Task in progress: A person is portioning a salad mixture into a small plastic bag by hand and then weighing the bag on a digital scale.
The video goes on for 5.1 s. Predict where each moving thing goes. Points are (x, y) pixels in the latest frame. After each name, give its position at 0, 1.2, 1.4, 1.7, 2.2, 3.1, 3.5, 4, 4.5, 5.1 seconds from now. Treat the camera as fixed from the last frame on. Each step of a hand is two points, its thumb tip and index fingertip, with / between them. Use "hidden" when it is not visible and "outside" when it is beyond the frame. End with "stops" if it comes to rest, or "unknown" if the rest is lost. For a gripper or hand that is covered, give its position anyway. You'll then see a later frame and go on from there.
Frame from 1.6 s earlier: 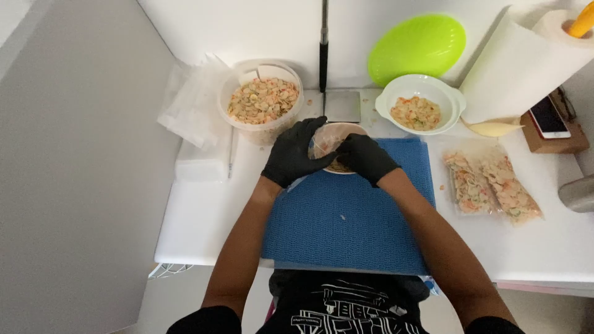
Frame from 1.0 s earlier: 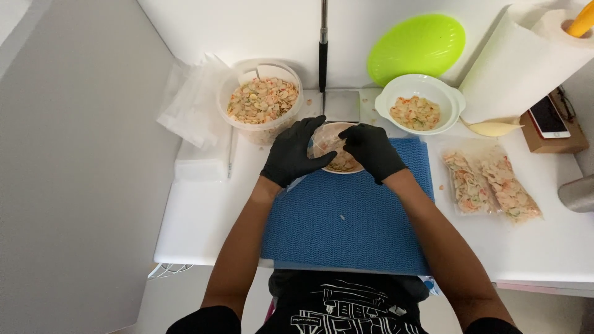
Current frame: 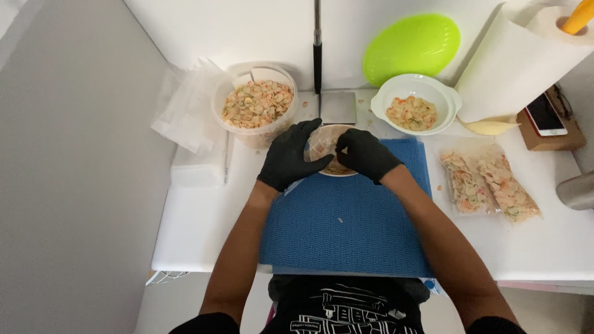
right hand: (334, 147)/(339, 141) (343, 131)/(342, 126) (335, 128)/(336, 122) (329, 157)/(333, 151) (339, 129)/(340, 124) (335, 134)/(337, 135) (333, 154)/(339, 140) (330, 134)/(331, 132) (331, 148)/(333, 145) (327, 155)/(331, 149)

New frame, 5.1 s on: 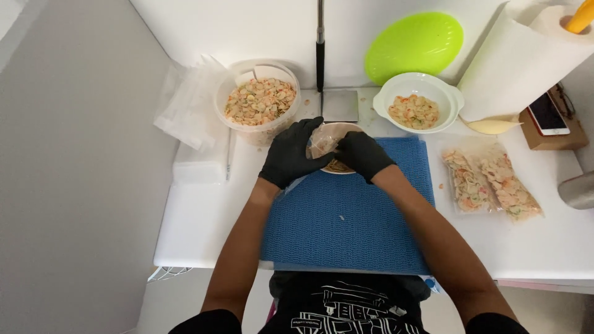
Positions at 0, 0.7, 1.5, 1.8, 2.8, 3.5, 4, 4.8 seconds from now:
small clear plastic bag: (316, 148) (315, 148) (311, 146) (309, 144) (310, 144) (318, 147) (314, 146) (293, 136)
left hand: (334, 156)/(322, 118) (333, 155)/(320, 118) (330, 155)/(317, 117) (330, 153)/(315, 115) (331, 153)/(316, 115) (336, 155)/(322, 117) (334, 153)/(319, 116) (305, 132)/(286, 98)
right hand: (329, 153)/(333, 147) (332, 149)/(334, 137) (346, 134)/(345, 129) (327, 153)/(334, 142) (342, 119)/(345, 112) (341, 124)/(342, 116) (331, 156)/(332, 150) (332, 153)/(333, 149)

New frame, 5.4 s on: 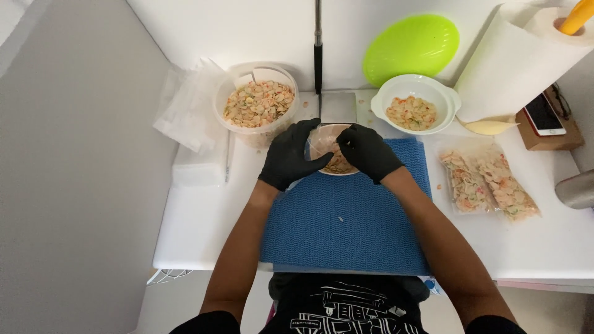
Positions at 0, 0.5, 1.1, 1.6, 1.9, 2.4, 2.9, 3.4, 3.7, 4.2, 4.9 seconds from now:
right hand: (337, 145)/(340, 142) (329, 136)/(330, 132) (336, 144)/(339, 138) (323, 159)/(327, 149) (334, 141)/(339, 134) (329, 160)/(332, 152) (335, 142)/(343, 140) (331, 136)/(331, 132) (327, 159)/(330, 153) (342, 128)/(347, 128) (334, 147)/(336, 143)

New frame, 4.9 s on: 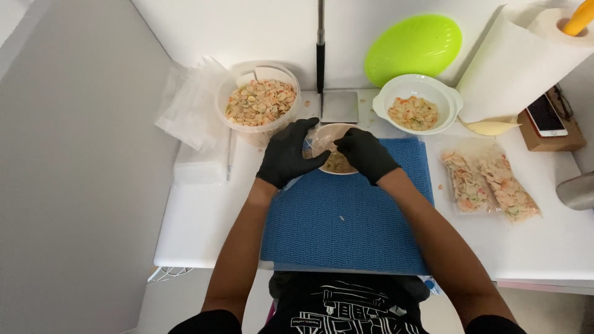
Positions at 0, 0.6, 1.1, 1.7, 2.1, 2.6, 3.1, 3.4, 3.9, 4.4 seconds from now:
small clear plastic bag: (311, 147) (313, 148) (313, 149) (309, 147) (274, 137) (317, 149) stops
left hand: (331, 155)/(315, 120) (330, 156)/(316, 119) (330, 159)/(318, 122) (329, 158)/(315, 119) (281, 120)/(257, 92) (335, 156)/(327, 121) (334, 157)/(322, 119) (335, 157)/(323, 119) (333, 153)/(320, 118) (331, 154)/(318, 118)
right hand: (335, 147)/(337, 143) (337, 142)/(336, 138) (329, 139)/(333, 133) (335, 125)/(335, 117) (333, 158)/(330, 155) (335, 142)/(333, 136) (336, 145)/(341, 141) (344, 131)/(344, 123) (331, 156)/(333, 147) (344, 139)/(343, 135)

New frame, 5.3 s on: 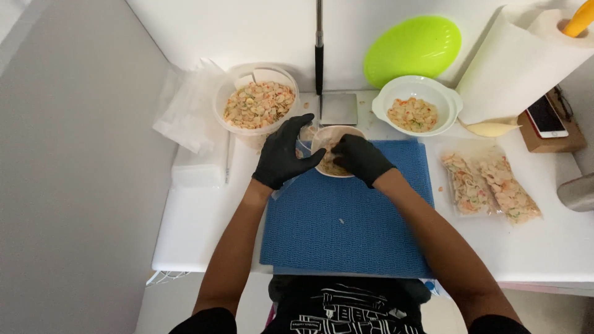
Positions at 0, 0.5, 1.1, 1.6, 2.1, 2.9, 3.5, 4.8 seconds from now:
right hand: (328, 158)/(331, 146) (336, 148)/(339, 145) (327, 136)/(327, 133) (333, 157)/(335, 149) (337, 133)/(341, 129) (342, 139)/(341, 134) (324, 132)/(329, 123) (334, 138)/(339, 133)

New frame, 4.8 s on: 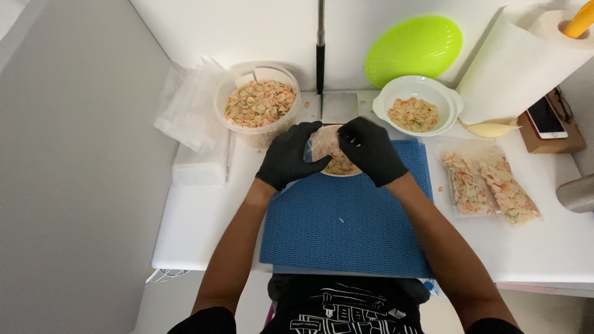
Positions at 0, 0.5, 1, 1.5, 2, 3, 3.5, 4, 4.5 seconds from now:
right hand: (336, 138)/(340, 133) (335, 160)/(337, 150) (336, 153)/(336, 150) (337, 145)/(344, 141) (333, 145)/(337, 143) (330, 143)/(334, 138) (335, 153)/(339, 148) (340, 136)/(338, 126) (340, 147)/(345, 138)

